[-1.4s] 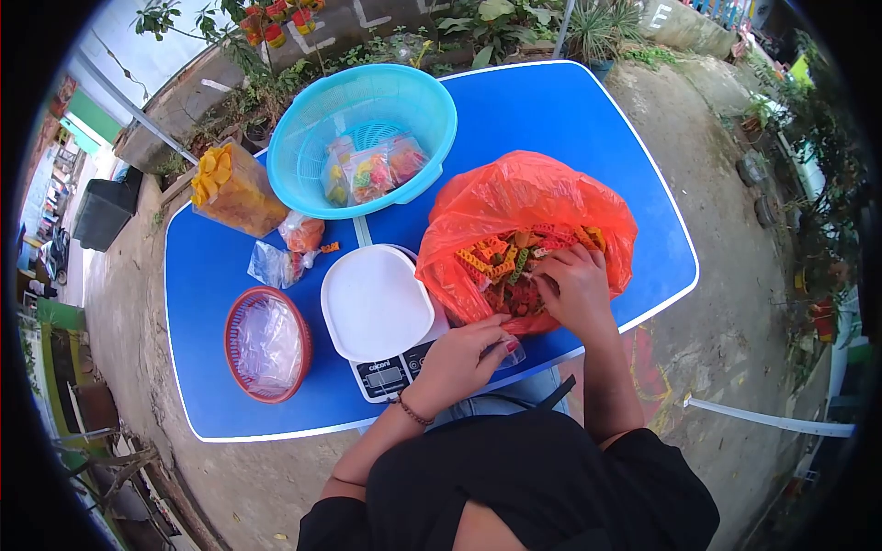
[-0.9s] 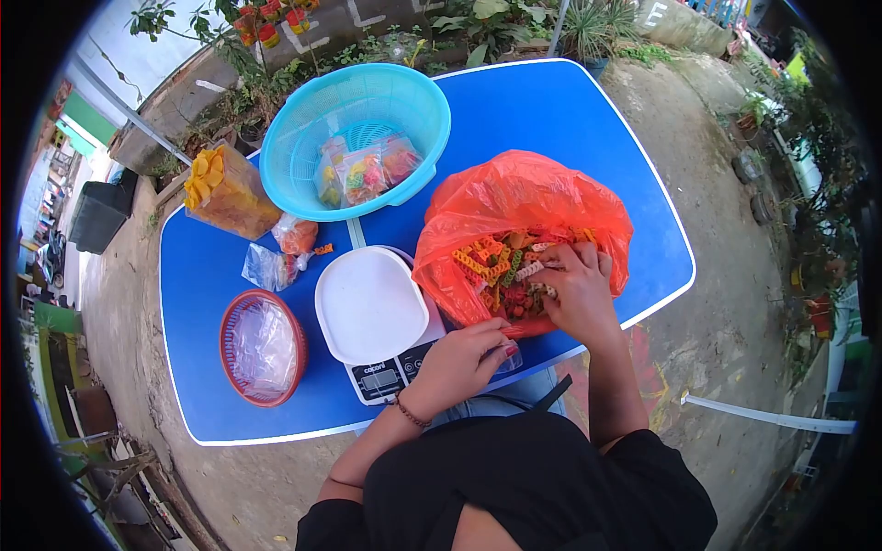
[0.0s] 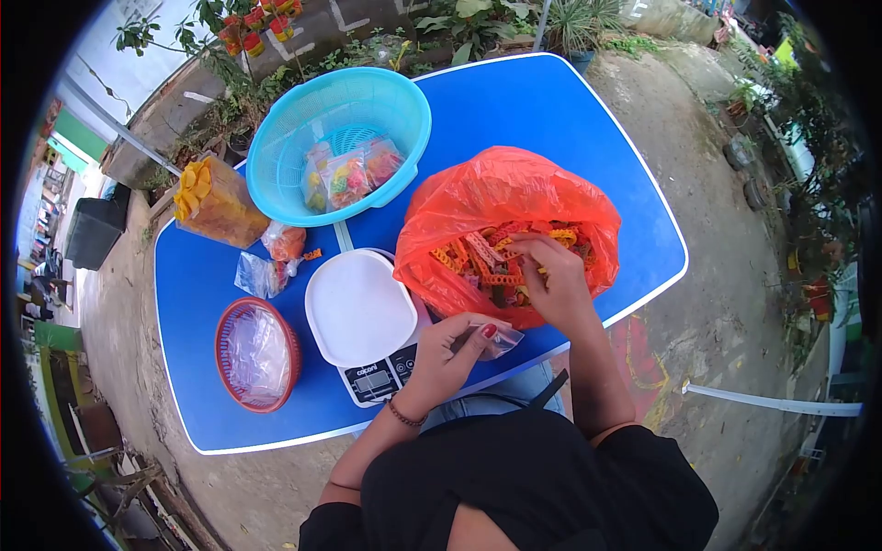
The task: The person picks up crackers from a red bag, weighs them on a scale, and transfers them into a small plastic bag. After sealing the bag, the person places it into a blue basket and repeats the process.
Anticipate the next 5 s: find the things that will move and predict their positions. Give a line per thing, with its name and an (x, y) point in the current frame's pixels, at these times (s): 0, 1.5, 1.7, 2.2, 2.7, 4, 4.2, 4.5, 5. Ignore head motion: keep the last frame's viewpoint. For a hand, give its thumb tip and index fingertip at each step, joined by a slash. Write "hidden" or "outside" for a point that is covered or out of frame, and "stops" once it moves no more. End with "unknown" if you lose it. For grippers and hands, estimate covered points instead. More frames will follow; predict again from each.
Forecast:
small clear zip bag with crackers: (499, 340) (485, 326) (486, 329) (476, 323) (477, 318) (477, 321) (481, 324) (484, 337) (482, 338)
small pale cracker piece: hidden (521, 268) (509, 294) (467, 344) (467, 340) (469, 345) hidden hidden hidden
green lattice cracker: hidden hidden hidden hidden hidden (548, 286) (527, 282) (498, 292) (497, 300)
left hand: (491, 329)/(504, 327) (481, 317)/(484, 304) (488, 326)/(484, 309) (464, 306)/(478, 294) (459, 299)/(472, 289) (461, 303)/(477, 292) (469, 307)/(479, 297) (486, 324)/(485, 310) (482, 330)/(479, 312)
right hand: (526, 263)/(510, 249) (524, 278)/(529, 262) (511, 292)/(519, 279) (536, 261)/(527, 249) (524, 282)/(517, 255) (561, 260)/(554, 253) (536, 276)/(527, 265) (508, 294)/(503, 278) (509, 299)/(510, 290)

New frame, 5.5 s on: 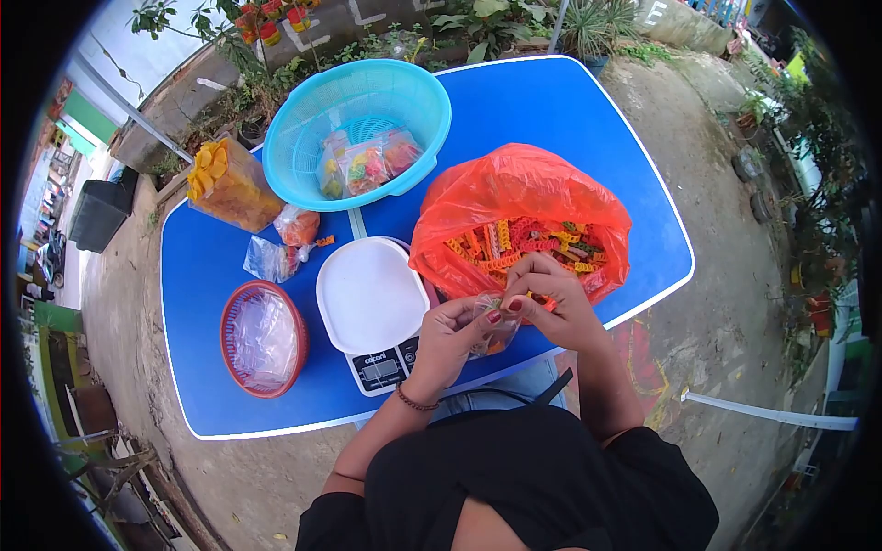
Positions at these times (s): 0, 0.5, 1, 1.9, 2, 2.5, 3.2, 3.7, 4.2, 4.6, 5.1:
small clear zip bag with crackers: (493, 328) (490, 329) (484, 324) (481, 322) (480, 324) (473, 332) (467, 318) (407, 347) (379, 342) (366, 319) (374, 267)
green lattice cracker: (493, 314) (494, 328) (484, 325) hidden hidden hidden hidden hidden hidden (322, 333) (336, 286)
small red cracker: hidden hidden hidden (499, 284) (480, 298) hidden hidden hidden hidden (339, 336) (351, 283)
left hand: (492, 314)/(499, 298) (479, 300)/(495, 288) (467, 301)/(484, 285) (473, 312)/(475, 298) (474, 315)/(475, 298) (463, 307)/(481, 300) (431, 324)/(435, 320) (366, 357)/(364, 352) (323, 356)/(316, 349) (324, 341)/(320, 322) (342, 317)/(325, 304)
right hand: (504, 309)/(509, 301) (500, 320)/(507, 307) (510, 297)/(509, 292) (511, 288)/(508, 275) (503, 301)/(498, 289) (489, 327)/(485, 318) (465, 314)/(468, 310) (385, 352)/(377, 346) (344, 346)/(346, 345) (342, 340)/(347, 309) (366, 311)/(354, 301)

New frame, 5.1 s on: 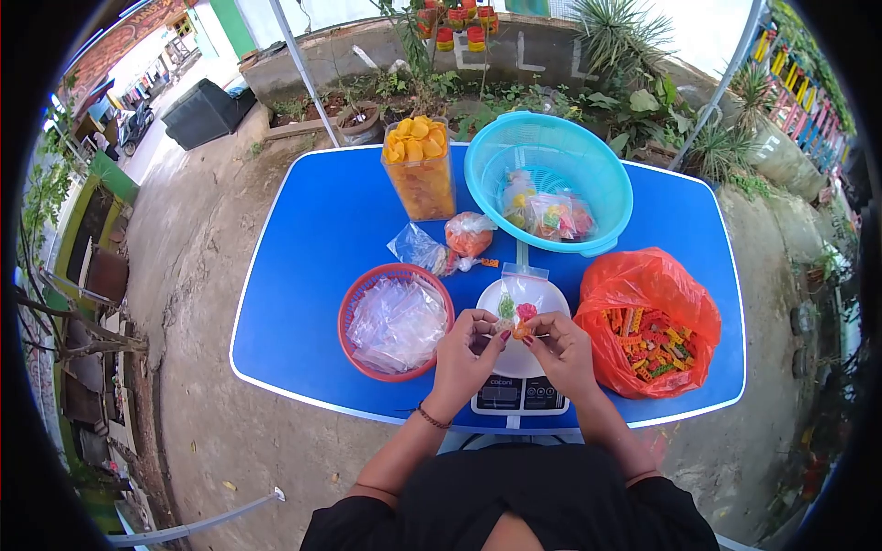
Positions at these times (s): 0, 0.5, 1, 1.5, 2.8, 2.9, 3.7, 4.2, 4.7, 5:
small clear zip bag with crackers: (521, 303) (540, 215) stops
small empty clear zip bag: hidden hidden (424, 313) (397, 322) (596, 367) (605, 371) (635, 390) (620, 396) stops
green lattice cracker: (506, 307) (527, 206) hidden hidden hidden hidden hidden hidden hidden hidden
left hand: (504, 336)/(491, 319) (542, 247)/(536, 214) (430, 323)/(420, 295) (394, 334)/(386, 317) (597, 360)/(593, 357) (608, 361)/(603, 358) (629, 390)/(633, 384) (616, 397)/(616, 391) stops
right hand: (528, 339)/(525, 327) (561, 246)/(561, 214) (448, 311)/(433, 296) (413, 329)/(404, 314) (608, 350)/(614, 347) (616, 354)/(623, 351) (652, 358)/(656, 341) (660, 356)/(659, 347) (672, 339)/(666, 330) (649, 350)/(646, 337)

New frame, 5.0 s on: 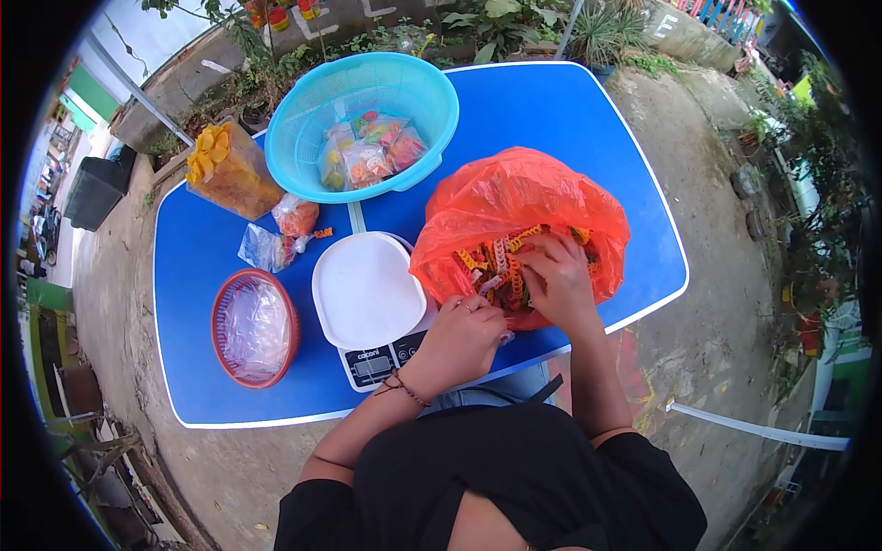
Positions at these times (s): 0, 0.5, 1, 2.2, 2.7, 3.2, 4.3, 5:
small empty clear zip bag: (504, 336) (502, 335) (490, 292) (482, 263) (471, 287) (473, 289) (376, 324) (335, 319)
round orange lattice cracker: hidden hidden hidden hidden (520, 238) (516, 248) (411, 289) (369, 318)
orange lattice cracker piece: hidden hidden hidden hidden hidden (508, 249) (416, 283) (353, 285)
left hand: (499, 339)/(498, 333) (495, 337)/(497, 327) (480, 296)/(482, 287) (471, 265)/(483, 251) (465, 264)/(478, 252) (481, 280)/(479, 264) (379, 314)/(379, 302) (335, 310)/(334, 296)
right hand: (530, 270)/(519, 256) (520, 281)/(524, 273) (537, 252)/(530, 238) (521, 244)/(515, 226) (539, 240)/(533, 220) (533, 250)/(522, 228) (416, 292)/(408, 276) (392, 327)/(376, 319)

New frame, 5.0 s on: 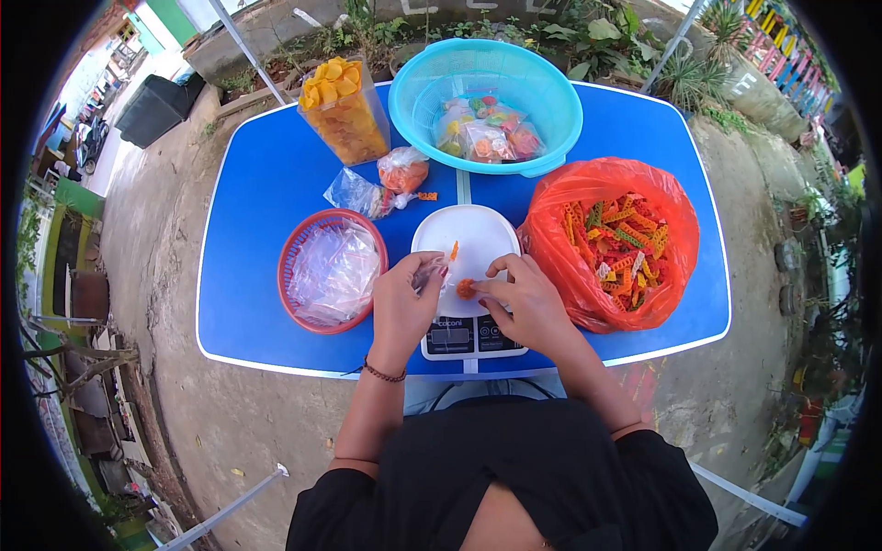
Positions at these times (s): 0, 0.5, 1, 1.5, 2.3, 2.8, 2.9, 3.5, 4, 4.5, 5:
small empty clear zip bag: (434, 280) (526, 276) (601, 293) (597, 314) (594, 316) (595, 308) (596, 309) (597, 334) (595, 336) (597, 311) (598, 307)
orange lattice cracker piece: (453, 252) (473, 256) stops
left hand: (438, 271)/(439, 257) (525, 286)/(537, 266) (599, 312)/(601, 306) (590, 317)/(592, 311) (588, 323)/(589, 318) (587, 323)/(588, 317) (586, 325)/(587, 318) (588, 336)/(595, 333) (588, 338)/(593, 336) (590, 327)/(597, 323) (592, 320)/(599, 319)
right hand: (490, 301)/(479, 289) (577, 273)/(573, 257) (632, 275)/(629, 259) (624, 267)/(620, 255) (605, 271)/(605, 263) (635, 258)/(631, 242) (637, 255)/(634, 235) (593, 258)/(590, 227) (596, 251)/(607, 213) (633, 256)/(623, 235) (627, 245)/(629, 224)

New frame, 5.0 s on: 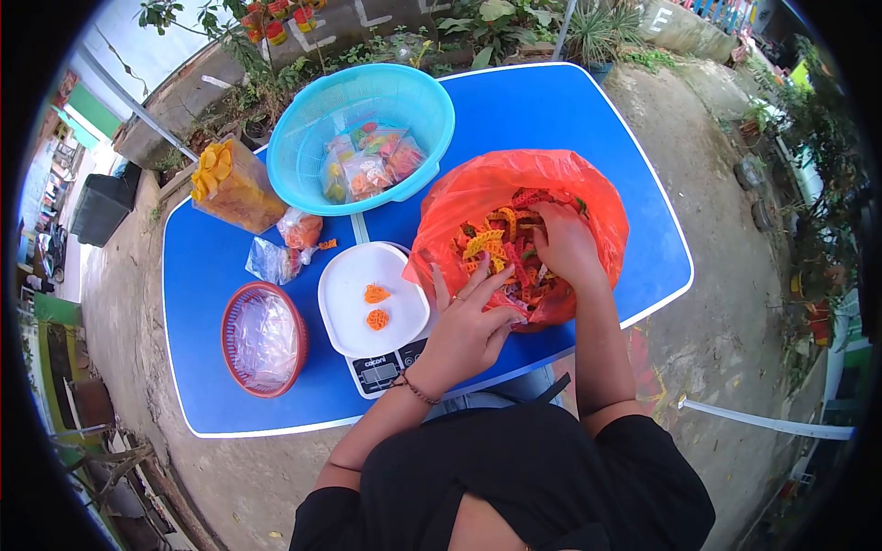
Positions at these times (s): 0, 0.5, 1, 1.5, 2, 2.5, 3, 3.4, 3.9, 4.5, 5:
small empty clear zip bag: (511, 311) (511, 311) (511, 313) (511, 312) (513, 312) (506, 309) (520, 304) (517, 303) (487, 210) (486, 217) (501, 222)
red plastic bag of crackers: (520, 240) (520, 239) (520, 240) (523, 236) (521, 238) (518, 240) (520, 239) (522, 239) (525, 224) (517, 222) (517, 226)
left hand: (508, 327)/(516, 323) (510, 329)/(516, 327) (507, 329)/(515, 327) (505, 330)/(515, 325) (507, 332)/(518, 328) (503, 322)/(512, 319) (511, 310)/(517, 305) (510, 301)/(513, 295) (481, 205)/(481, 198) (480, 209)/(479, 206) (496, 221)/(497, 214)
right hand: (539, 231)/(536, 208) (534, 233)/(530, 212) (548, 217)/(546, 198) (558, 212)/(553, 197) (555, 209)/(539, 182) (559, 239)/(529, 215) (555, 230)/(549, 226) (526, 228)/(524, 210) (573, 189)/(572, 172) (530, 172)/(522, 155) (520, 193)/(521, 191)

